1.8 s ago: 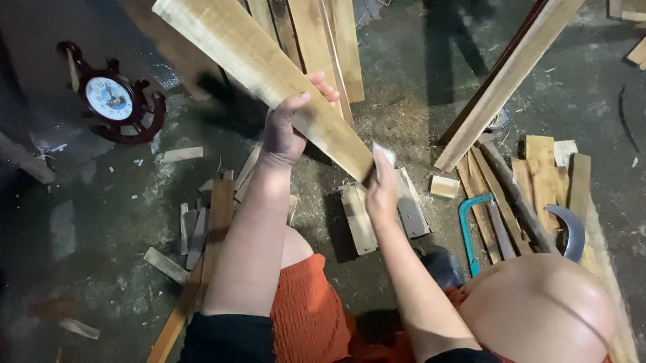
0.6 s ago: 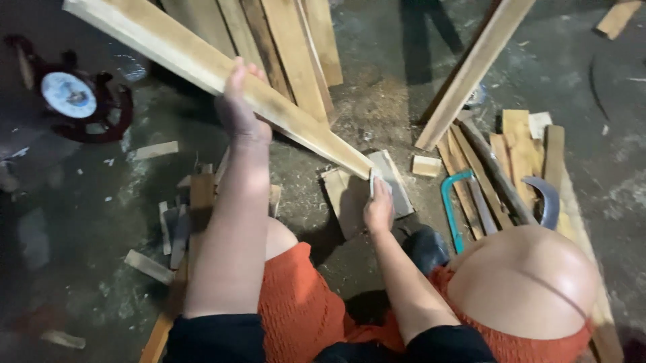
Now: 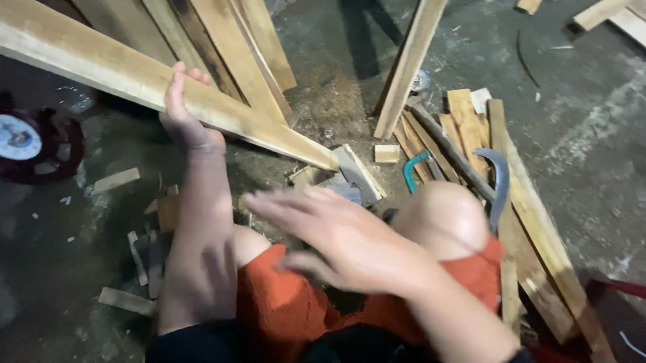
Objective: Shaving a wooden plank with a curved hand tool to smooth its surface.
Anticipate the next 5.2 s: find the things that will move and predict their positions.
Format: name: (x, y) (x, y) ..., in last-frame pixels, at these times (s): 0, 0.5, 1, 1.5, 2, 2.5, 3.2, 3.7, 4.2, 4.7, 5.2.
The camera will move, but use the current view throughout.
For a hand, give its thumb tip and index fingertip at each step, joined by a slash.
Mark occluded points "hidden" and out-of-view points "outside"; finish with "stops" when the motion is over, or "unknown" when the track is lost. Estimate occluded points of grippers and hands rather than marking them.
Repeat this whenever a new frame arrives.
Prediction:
long pale wooden plank: (182, 93) (184, 90) (169, 81) (163, 92) (161, 102) (157, 108) (159, 102) (158, 101) (153, 97) (152, 94) (145, 86)
long-handled curved billhook: (496, 222) (487, 234) (505, 230) (503, 191) (310, 172) (273, 178) (283, 178) (282, 181) stops
left hand: (177, 80)/(181, 64) (187, 76)/(184, 58) (187, 80)/(187, 54) (160, 87)/(170, 56) (155, 87)/(148, 67) (156, 88)/(148, 73) (161, 85)/(152, 77) (163, 83)/(157, 81) (158, 76)/(151, 81) (155, 78)/(151, 79) (158, 69)/(146, 74)
right hand: (278, 269)/(251, 196) (471, 229)/(492, 233) (495, 238)/(507, 244) (515, 242)/(473, 233) (302, 172)/(287, 145) (263, 179)/(259, 162) (273, 172)/(272, 170) (276, 179)/(275, 175) (268, 184)/(267, 175) (275, 178)/(277, 175) (268, 180)/(271, 172)

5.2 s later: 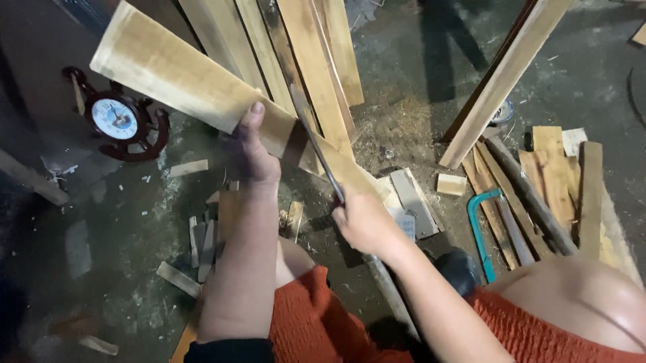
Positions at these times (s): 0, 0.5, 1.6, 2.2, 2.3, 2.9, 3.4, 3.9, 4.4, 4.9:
long pale wooden plank: (242, 109) (236, 109) (227, 110) (235, 114) (234, 114) (232, 113) (234, 112) (231, 117) (229, 112) (223, 105)
long-handled curved billhook: (351, 220) (359, 215) (357, 217) (360, 219) (358, 221) (350, 223) (357, 223) (371, 228) (370, 225) (366, 222)
left hand: (259, 96)/(243, 97) (253, 95)/(237, 102) (242, 95)/(231, 97) (248, 101)/(247, 103) (246, 103)/(244, 105) (249, 99)/(242, 102) (253, 104)/(239, 101) (245, 105)/(232, 103) (249, 102)/(225, 104) (254, 100)/(231, 96)
right hand: (335, 210)/(338, 200) (343, 205)/(343, 202) (346, 210)/(346, 219) (346, 205)/(348, 200) (344, 206)/(339, 195) (335, 212)/(338, 199) (342, 208)/(339, 203) (357, 209)/(358, 207) (357, 209)/(361, 203) (350, 211)/(355, 207)

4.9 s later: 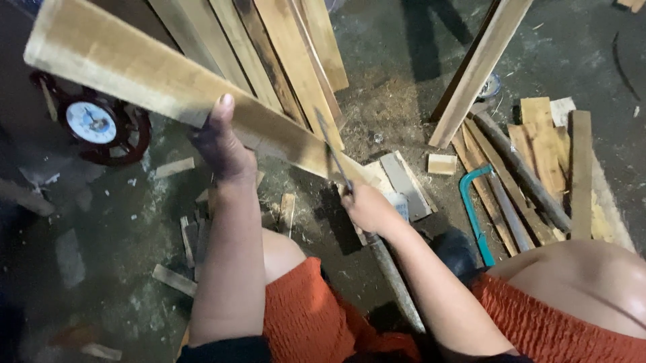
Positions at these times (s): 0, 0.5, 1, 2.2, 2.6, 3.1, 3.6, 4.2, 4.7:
long pale wooden plank: (202, 101) (200, 112) (201, 109) (208, 112) (211, 102) (218, 105) (216, 108) (192, 121) (190, 119)
long-handled curved billhook: (360, 214) (385, 215) (363, 212) (364, 216) (360, 207) (359, 215) (360, 218) (386, 225) (381, 226)
left hand: (234, 94)/(210, 91) (194, 100)/(200, 103) (207, 96)/(204, 100) (217, 96)/(216, 100) (224, 94)/(224, 94) (237, 94)/(218, 90) (240, 100)/(220, 96) (189, 112)/(208, 137) (191, 106)/(196, 109)
right hand: (343, 203)/(348, 199) (369, 175)/(356, 190) (350, 171)/(345, 183) (348, 174)/(342, 183) (346, 166)/(354, 199) (344, 176)/(341, 189) (340, 172)/(338, 185) (376, 192)/(376, 208) (366, 186)/(366, 197)

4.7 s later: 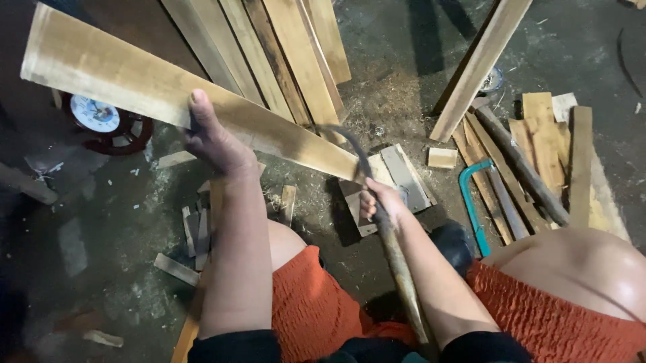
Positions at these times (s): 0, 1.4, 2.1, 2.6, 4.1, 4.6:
long-handled curved billhook: (382, 217) (359, 207) (354, 201) (365, 207) (364, 202) (371, 208)
left hand: (196, 93)/(200, 97) (178, 73)/(168, 76) (196, 85)/(183, 91) (193, 77)/(183, 85) (203, 82)/(192, 89) (202, 78)/(187, 84)
right hand: (367, 178)/(366, 188) (356, 190)/(359, 184) (345, 187)/(351, 180) (359, 194)/(362, 190) stops

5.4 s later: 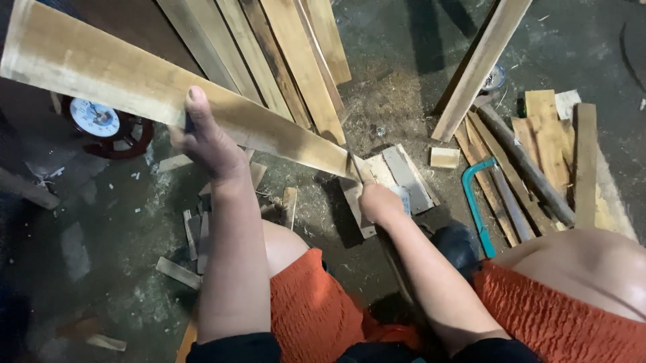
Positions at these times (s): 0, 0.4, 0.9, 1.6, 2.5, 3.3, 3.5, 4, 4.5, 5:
long pale wooden plank: (190, 103) (201, 87) (183, 102) (182, 111) (188, 96) (182, 108) (182, 107) (181, 111) (186, 112) (189, 108)
long-handled curved billhook: (373, 212) (373, 212) (371, 203) (371, 205) (361, 210) (363, 206) (369, 205) (376, 208) (376, 210) (364, 211)
left hand: (193, 87)/(179, 92) (243, 76)/(228, 89) (179, 92)/(188, 106) (166, 95)/(177, 108) (188, 87)/(193, 99) (167, 93)/(190, 98) (157, 92)/(184, 93) (170, 92)/(192, 97) (162, 91)/(185, 98) (166, 84)/(179, 93)

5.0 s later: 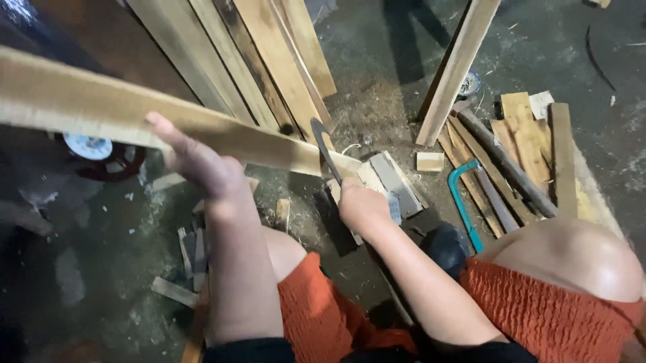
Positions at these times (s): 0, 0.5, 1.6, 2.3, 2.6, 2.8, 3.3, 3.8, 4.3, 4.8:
long pale wooden plank: (174, 123) (173, 125) (172, 132) (171, 129) (174, 135) (171, 137) (162, 154) (162, 157) (174, 154) (176, 137)
long-handled curved billhook: (353, 212) (358, 206) (359, 208) (351, 202) (360, 204) (362, 205) (375, 206) (363, 207) (348, 211) (345, 208)
left hand: (150, 102)/(164, 109) (160, 109)/(165, 107) (131, 112)/(154, 137) (141, 119)/(164, 120) (124, 138)/(148, 119) (121, 142)/(131, 125) (70, 172)/(91, 127) (68, 168)/(81, 150) (88, 163)/(89, 155) (122, 138)/(131, 139)
right hand: (350, 196)/(352, 196) (350, 195)/(354, 192) (356, 195)/(358, 192) (341, 192)/(350, 158) (341, 186)/(349, 149) (345, 186)/(342, 152) (355, 180)/(365, 148) (354, 196)/(357, 191) (342, 202)/(348, 196) (336, 198)/(339, 191)

